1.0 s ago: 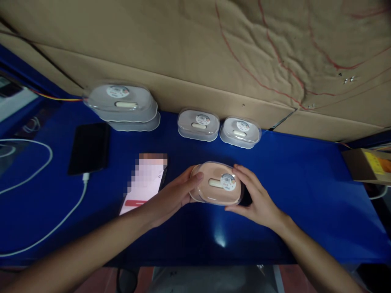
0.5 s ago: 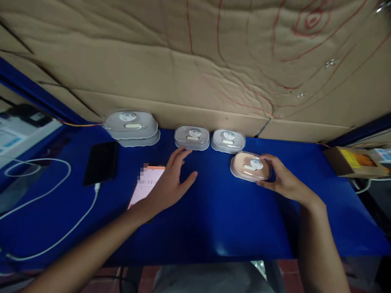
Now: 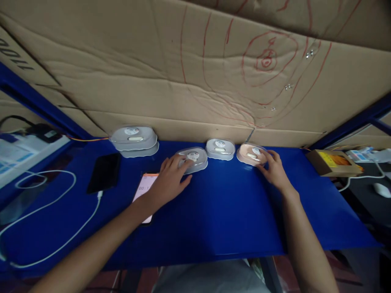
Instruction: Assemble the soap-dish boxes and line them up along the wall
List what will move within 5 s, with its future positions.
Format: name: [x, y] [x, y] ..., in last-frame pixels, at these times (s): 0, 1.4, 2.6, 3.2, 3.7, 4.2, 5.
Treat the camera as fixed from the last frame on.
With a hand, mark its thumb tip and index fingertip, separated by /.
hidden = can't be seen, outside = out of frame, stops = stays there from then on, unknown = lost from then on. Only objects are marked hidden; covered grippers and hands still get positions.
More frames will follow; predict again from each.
peach soap-dish body: [252, 155] [219, 151] stops
gray soap-dish body: [191, 161] [205, 202] [210, 194] [206, 198] [203, 200] [202, 190] [182, 170]
clear lid with sticker: [252, 152] [219, 149] stops
clear lid with sticker: [191, 158] [209, 174] [205, 164] [205, 164] [205, 164] [205, 164] [210, 168]
cream soap-dish base: hidden [206, 202] [194, 226] [184, 169] [197, 176] [187, 188] [182, 170]
left hand: [190, 173]/[194, 163] [194, 225]/[204, 181] [184, 220]/[187, 209] [170, 162]/[176, 159] [182, 170]/[196, 169] [192, 200]/[198, 177] [167, 163]/[174, 161]
right hand: [256, 164]/[259, 151] [218, 195]/[218, 171] [215, 212]/[214, 198] [210, 220]/[206, 199] [212, 212]/[207, 201] [213, 204]/[208, 192] [215, 193]/[215, 174]

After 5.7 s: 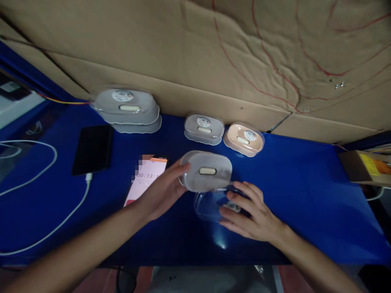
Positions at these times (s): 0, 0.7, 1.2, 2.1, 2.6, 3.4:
gray soap-dish body: [206, 172] [215, 193] [216, 197] [216, 192] [213, 193] [220, 188]
clear lid with sticker: [219, 205] [219, 195] [217, 193] [218, 188] [214, 190] [221, 195]
left hand: [195, 163]/[201, 159] [211, 207]/[215, 176] [202, 170]/[212, 182] [199, 166]/[214, 178] [200, 167]/[210, 181] [205, 210]/[208, 176]
right hand: [224, 221]/[218, 212] [223, 223]/[224, 199] [224, 227]/[228, 195] [234, 227]/[235, 191] [228, 225]/[229, 198] [236, 209]/[239, 170]

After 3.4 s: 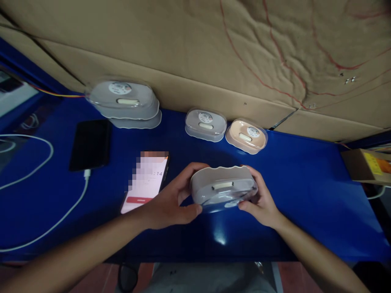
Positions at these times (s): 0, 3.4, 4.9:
gray soap-dish body: [223, 186] [222, 183] [268, 146]
gray soap-dish body: [205, 125] [205, 125] [211, 175]
clear lid with sticker: [226, 195] [223, 182] [269, 143]
clear lid with sticker: [205, 121] [205, 121] [211, 171]
left hand: [208, 209]/[210, 173] [215, 189]/[209, 170] [199, 188]/[214, 179]
right hand: [239, 207]/[242, 167] outside [267, 155]/[269, 137]

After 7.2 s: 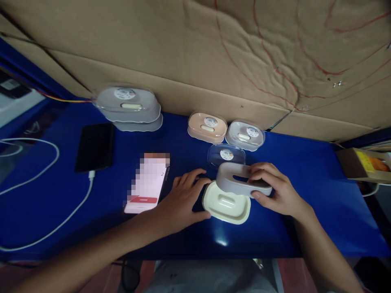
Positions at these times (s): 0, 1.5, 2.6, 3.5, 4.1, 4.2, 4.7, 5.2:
gray soap-dish body: [243, 180] [226, 187] [225, 193] [219, 195] [215, 197] [214, 191] [212, 188] [213, 188]
clear lid with sticker: [226, 155] [226, 155] [226, 155] [226, 155] [233, 160] [234, 164] [215, 185] [214, 185]
cream soap-dish base: [226, 202] [185, 148] [197, 162] [219, 192] [216, 195] [215, 189] hidden hidden
left hand: [211, 212]/[213, 184] [172, 146]/[182, 132] [181, 148]/[197, 147] [208, 190]/[219, 181] [207, 175]/[216, 181] [204, 172]/[215, 175] [201, 167]/[214, 177] [201, 170]/[209, 174]
right hand: [249, 193]/[249, 184] [241, 182]/[233, 166] [231, 212]/[228, 193] [226, 221]/[221, 190] [236, 179]/[239, 160] [241, 182]/[240, 160] [229, 207]/[223, 183] [223, 215]/[222, 178]

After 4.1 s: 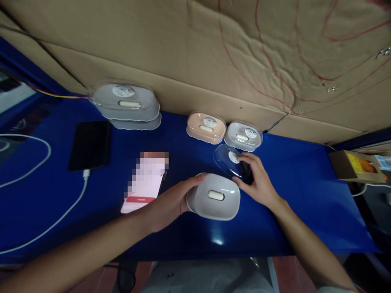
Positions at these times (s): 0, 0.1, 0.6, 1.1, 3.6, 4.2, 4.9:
peach soap-dish body: [206, 129] [206, 129] [206, 129] [206, 129] [206, 129] [206, 129] [207, 152]
gray soap-dish body: [214, 197] [213, 191] [211, 187] [212, 188] [212, 181] [269, 178] [269, 148]
clear lid with sticker: [206, 125] [206, 125] [206, 125] [206, 125] [206, 125] [206, 125] [208, 150]
clear lid with sticker: [232, 160] [233, 164] [214, 185] [213, 184] [215, 178] [273, 177] [273, 146]
left hand: [206, 175]/[215, 181] [203, 172]/[214, 175] [201, 167]/[214, 177] [200, 169]/[208, 174] [200, 168]/[206, 174] [216, 189]/[218, 176] [202, 172]/[214, 159]
right hand: [234, 179]/[237, 160] [239, 182]/[238, 161] [227, 207]/[222, 183] [221, 215]/[221, 178] unknown

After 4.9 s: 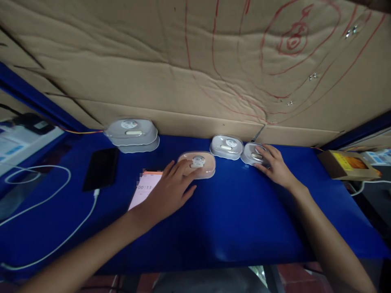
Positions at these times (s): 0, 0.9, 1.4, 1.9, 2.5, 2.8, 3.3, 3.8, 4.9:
peach soap-dish body: [197, 165] [209, 191] [207, 200] [207, 201] [215, 200] [225, 192] [215, 196] [222, 202] [209, 205]
gray soap-dish body: [255, 155] [217, 147] stops
clear lid with sticker: [197, 163] [208, 188] [220, 172] [214, 167] stops
clear lid with sticker: [257, 153] [218, 144] stops
cream soap-dish base: hidden hidden [207, 198] [206, 199] [209, 226] [208, 228] [207, 257] [195, 184] [197, 198]
left hand: [193, 183]/[203, 170] [197, 205]/[206, 183] [198, 218]/[200, 177] [198, 218]/[201, 179] [195, 225]/[197, 197] [192, 228]/[204, 198] [192, 250]/[206, 230] [183, 192]/[189, 178] [189, 185]/[205, 187]
right hand: [255, 164]/[254, 147] [218, 179]/[212, 157] [224, 190]/[223, 169] [224, 201]/[216, 184] [221, 213]/[222, 200] [230, 204]/[230, 194] [217, 217]/[219, 201] [230, 181]/[222, 169] [218, 222]/[210, 203]

